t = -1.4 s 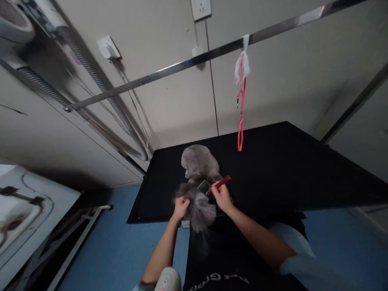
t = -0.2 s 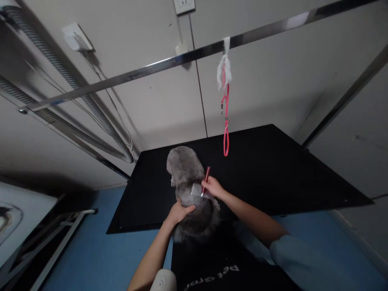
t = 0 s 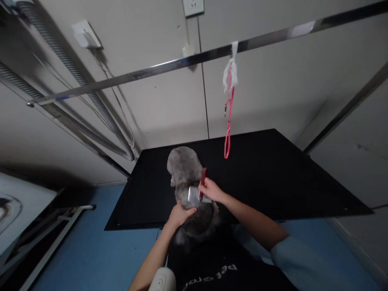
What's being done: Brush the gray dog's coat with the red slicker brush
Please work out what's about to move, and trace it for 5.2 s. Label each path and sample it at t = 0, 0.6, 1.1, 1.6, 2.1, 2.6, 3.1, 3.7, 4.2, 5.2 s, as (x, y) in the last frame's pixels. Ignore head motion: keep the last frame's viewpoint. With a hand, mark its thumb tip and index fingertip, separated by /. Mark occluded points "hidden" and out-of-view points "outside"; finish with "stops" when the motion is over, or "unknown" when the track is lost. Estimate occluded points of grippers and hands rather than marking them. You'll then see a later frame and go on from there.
red slicker brush: (201, 190) (197, 188) (194, 190) (184, 173) (186, 170) (199, 177) (206, 194) (216, 192) (208, 228) (199, 185)
left hand: (194, 208)/(186, 200) (198, 208)/(186, 202) (204, 216)/(199, 204) (209, 217)/(206, 204) (211, 218)/(210, 204) (213, 217)/(214, 205) (214, 219)/(217, 210) (188, 197)/(189, 198) (187, 215)/(182, 204) (203, 222)/(206, 223)
right hand: (203, 178)/(204, 178) (196, 177)/(198, 177) (189, 177)/(192, 175) (184, 179)/(186, 176) (186, 182)/(188, 178) (195, 182)/(198, 179) (201, 177)/(204, 174) (212, 189)/(211, 190) (201, 217)/(197, 210) (198, 181)/(198, 178)

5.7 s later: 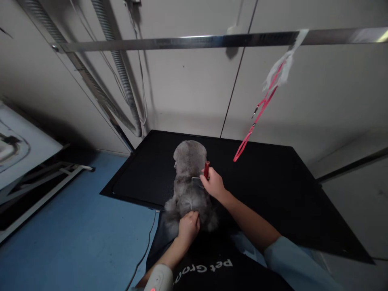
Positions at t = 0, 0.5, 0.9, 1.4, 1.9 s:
red slicker brush: (204, 177) (210, 171) (214, 166) (204, 163) (191, 177)
left hand: (194, 217)/(197, 219) (192, 217)/(197, 217) (188, 208)/(191, 199) (193, 197)/(196, 195) (196, 198)/(201, 194)

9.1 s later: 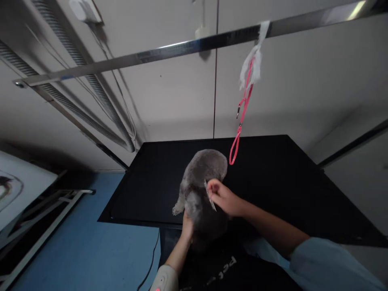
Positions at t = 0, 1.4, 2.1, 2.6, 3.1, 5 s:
red slicker brush: (210, 196) (196, 196) (254, 193) (234, 207) (213, 221) (233, 159)
gray dog: hidden (207, 190) (212, 184) (216, 180) (226, 182) (222, 188)
right hand: (205, 201)/(205, 198) (188, 172)/(192, 172) (262, 192)/(259, 192) unknown

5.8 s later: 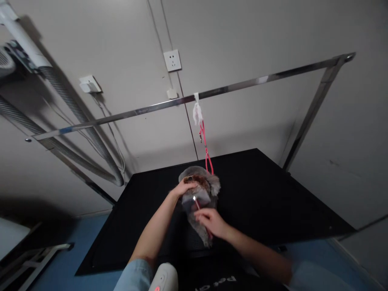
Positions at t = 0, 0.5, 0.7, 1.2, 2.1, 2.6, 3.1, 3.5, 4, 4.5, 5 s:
red slicker brush: (198, 207) (199, 225) (200, 204) (202, 226) (199, 235) (197, 217) (211, 226) (215, 194) (207, 196) (200, 199) (206, 216)
gray dog: (200, 196) (197, 195) (197, 193) (201, 195) (199, 197) (195, 196) (199, 202) (199, 205) (197, 205) (198, 207) (197, 200)
left hand: (197, 184)/(197, 181) (191, 188)/(192, 182) (194, 188)/(197, 182) (198, 183)/(200, 181) (190, 179)/(193, 183) (186, 178)/(189, 183) (203, 174)/(202, 182) (202, 174)/(202, 182) (198, 176)/(200, 181) (195, 176)/(198, 180) (195, 176)/(196, 181)
right hand: (198, 220)/(194, 220) (197, 221)/(192, 221) (197, 217)/(194, 217) (201, 223)/(197, 222) (198, 231)/(195, 231) (193, 225)/(191, 223) (209, 245)/(204, 222) (215, 201)/(213, 200) (213, 197)/(211, 197) (207, 194)/(206, 192) (213, 219)/(205, 215)

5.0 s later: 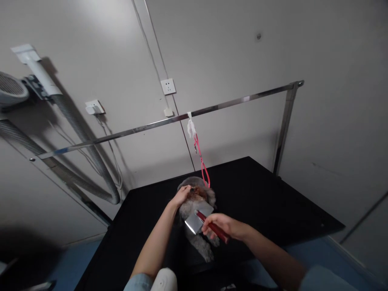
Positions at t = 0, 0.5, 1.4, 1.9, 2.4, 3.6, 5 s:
red slicker brush: (205, 221) (197, 225) (232, 259) (219, 207) (224, 203) (203, 217) (202, 211)
gray dog: (196, 208) (193, 207) (197, 210) (194, 213) (196, 213) (192, 222) (192, 221)
left hand: (192, 185)/(194, 190) (185, 188)/(186, 194) (203, 214)/(205, 208) (201, 212)/(197, 214) (201, 212)/(200, 211) (194, 241)/(195, 244) (191, 236)/(187, 235)
right hand: (212, 222)/(204, 220) (195, 232)/(193, 232) (231, 255)/(226, 255) (223, 210)/(221, 211) (229, 200)/(230, 199) (204, 209)/(206, 211) (202, 203)/(203, 204)

